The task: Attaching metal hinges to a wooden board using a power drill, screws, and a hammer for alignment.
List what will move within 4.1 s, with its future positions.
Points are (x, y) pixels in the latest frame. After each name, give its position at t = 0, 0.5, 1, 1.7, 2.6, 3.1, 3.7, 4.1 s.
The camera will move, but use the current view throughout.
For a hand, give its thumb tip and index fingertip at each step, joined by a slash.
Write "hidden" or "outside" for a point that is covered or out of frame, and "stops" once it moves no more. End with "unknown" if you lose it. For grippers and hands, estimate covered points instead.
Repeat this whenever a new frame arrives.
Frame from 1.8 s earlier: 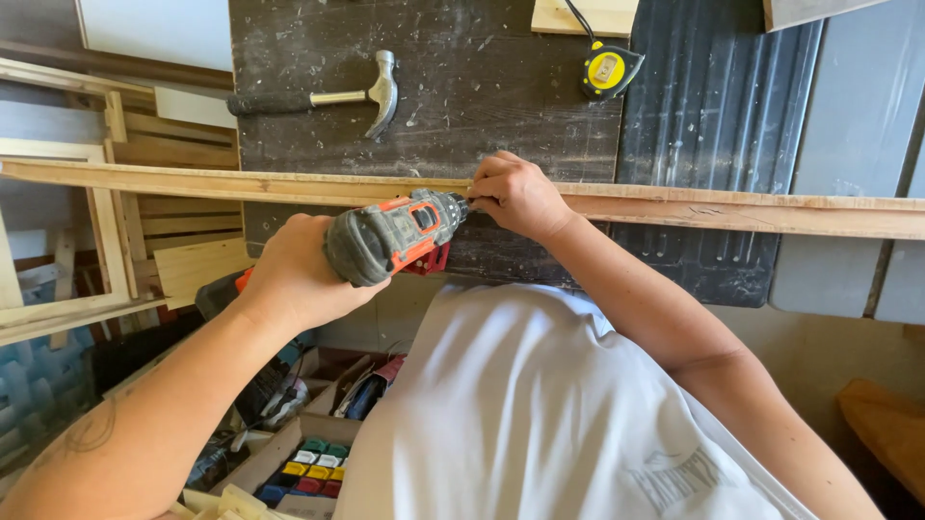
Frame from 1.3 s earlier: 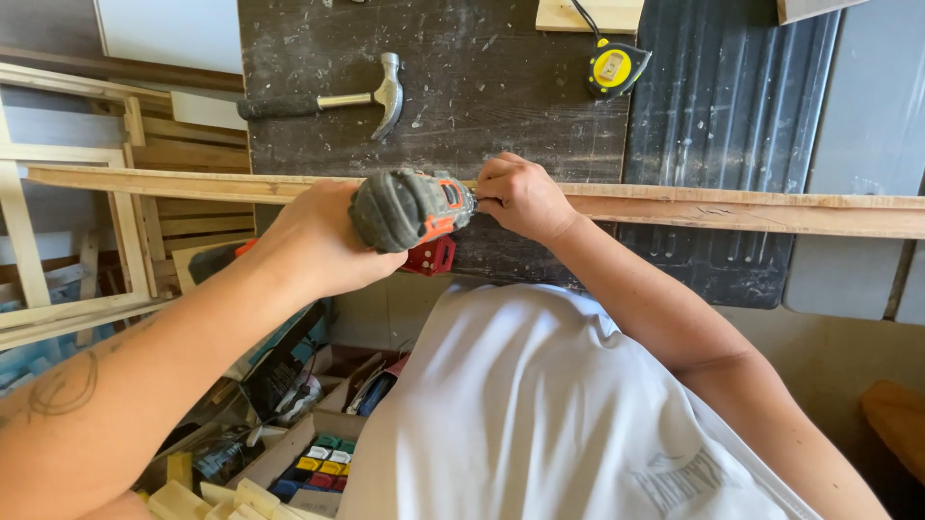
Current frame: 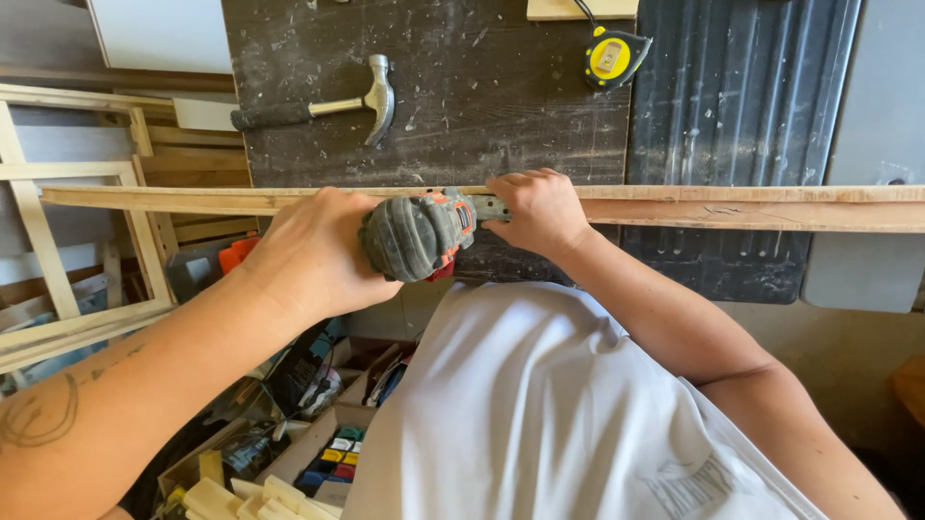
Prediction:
orange and black cordless drill: (412, 235) (386, 261) (402, 257) (406, 254) (418, 235) (372, 240) (295, 120) (456, 60)
left hand: (401, 262)/(393, 265) (382, 295)/(375, 275) (380, 295)/(379, 256) (381, 289)/(381, 260) (400, 265)/(386, 264) (378, 283)/(359, 269) (341, 120)/(310, 91) (494, 52)/(437, 4)
right hand: (491, 224)/(491, 188) (490, 225)/(488, 189) (489, 225)/(490, 191) (488, 225)/(490, 190) (490, 223)/(493, 190) (508, 235)/(505, 176) (507, 223)/(518, 187) (514, 223)/(525, 184)

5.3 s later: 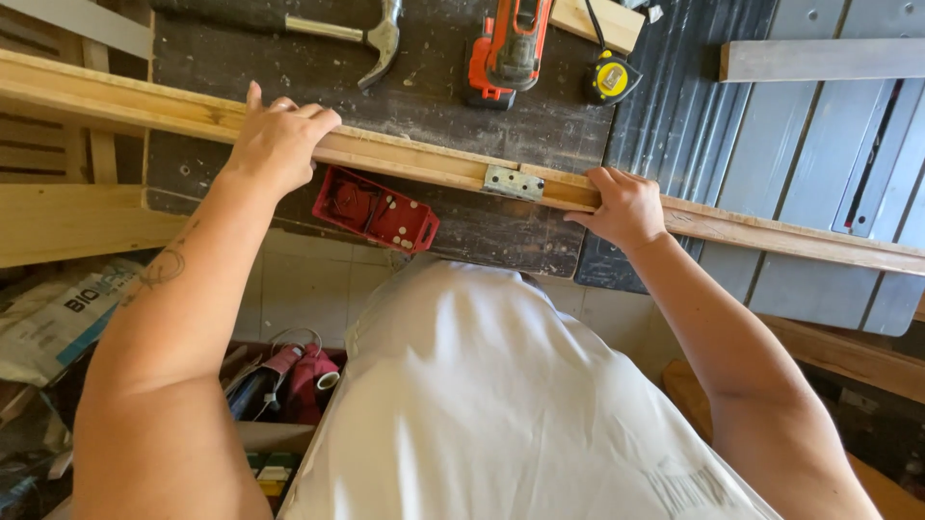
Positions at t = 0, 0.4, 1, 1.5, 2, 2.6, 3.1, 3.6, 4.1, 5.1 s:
red plastic screw bin: (374, 211) (374, 211) (395, 222) (402, 19) (456, 11) (441, 9) stops
long wooden board: (238, 123) (216, 116) (234, 124) (234, 124) (234, 124) (242, 141) (246, 184) (252, 188) (253, 180) (194, 177)
long wooden board: (723, 227) (706, 227) (710, 226) (715, 223) (722, 227) (713, 232) (699, 258) (697, 265) (709, 264) (661, 263)
narrow perforated metal hinge plate: (513, 183) (513, 183) (513, 183) (513, 183) (513, 183) (517, 196) (498, 252) hidden hidden hidden
left hand: (300, 155)/(332, 128) (337, 154)/(323, 113) (353, 241)/(367, 192) (403, 73)/outside (472, 8)/(452, 5) (342, 189)/(352, 130) (323, 224)/(336, 190) (322, 213)/(343, 184) (327, 212)/(361, 177) (368, 319)/(358, 314)
right hand: (564, 217)/(591, 182) (566, 213)/(592, 180) (570, 214)/(590, 180) (563, 216)/(589, 184) (629, 236)/(645, 194) (633, 235)/(630, 203) (611, 281)/(612, 218) (605, 281)/(590, 236) (582, 284)/(585, 230) outside

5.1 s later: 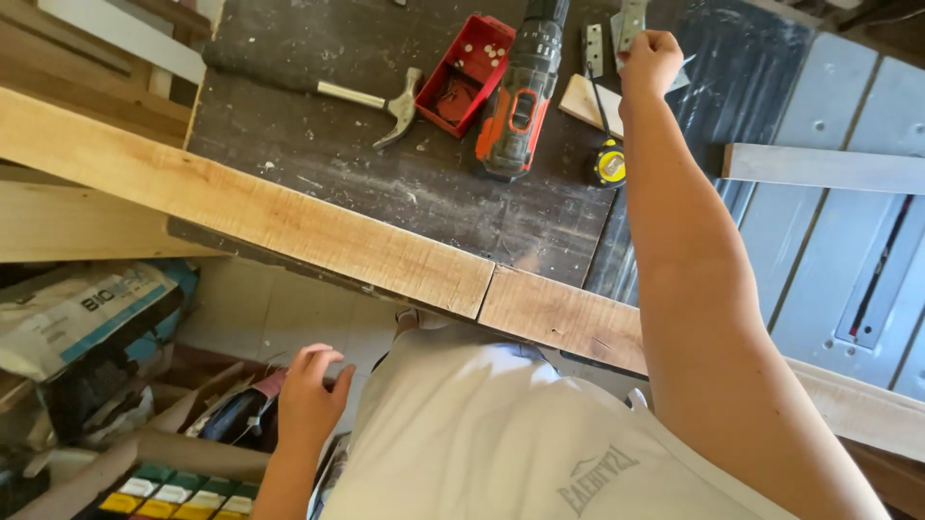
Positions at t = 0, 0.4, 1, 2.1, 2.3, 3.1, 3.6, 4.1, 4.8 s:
claw hammer with black grip: (340, 91) (340, 91) (340, 91) outside outside outside outside outside outside
wide perforated metal hinge: (632, 25) (659, 192) (450, 287) (311, 71) (299, 34) (333, 44) (325, 42) (328, 44) (361, 69)
left hand: (349, 368)/(340, 361) (380, 335)/(374, 316) (454, 306)/(436, 294) (200, 43)/(180, 20) (168, 36)/(140, 23) (196, 44)/(205, 63) (219, 54)/(226, 79) (220, 49)/(224, 77) (146, 59)/(164, 95)
right hand: (644, 47)/(639, 46) (656, 201)/(658, 208) (455, 314)/(467, 299) (321, 83)/(316, 48) (314, 52)/(306, 20) (327, 83)/(347, 28) (293, 98)/(345, 38) (293, 99)/(347, 38) (368, 82)/(353, 47)

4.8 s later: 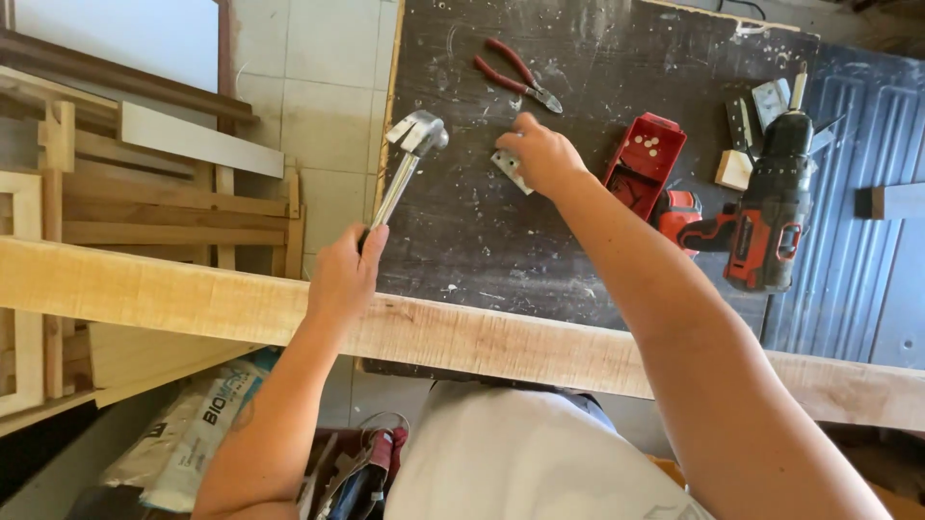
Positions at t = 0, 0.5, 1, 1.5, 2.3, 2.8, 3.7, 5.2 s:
claw hammer with black grip: (390, 198) (396, 209) (458, 194) (455, 189) (463, 199) (442, 190) (458, 209) (469, 181)
wide perforated metal hinge: (513, 168) (501, 207) (508, 171) (503, 169) (505, 167) (498, 168) (516, 176) (585, 263)
left hand: (387, 228)/(381, 248) (392, 241)/(387, 261) (455, 220)/(430, 233) (450, 217)/(421, 228) (462, 221)/(431, 236) (441, 219)/(412, 232) (457, 229)/(431, 243) (458, 208)/(437, 190)
right hand: (520, 178)/(504, 149) (512, 241)/(495, 193) (507, 210)/(510, 181) (496, 215)/(509, 182) (498, 220)/(511, 181) (495, 225)/(510, 183) (504, 218)/(521, 177) (604, 267)/(610, 258)

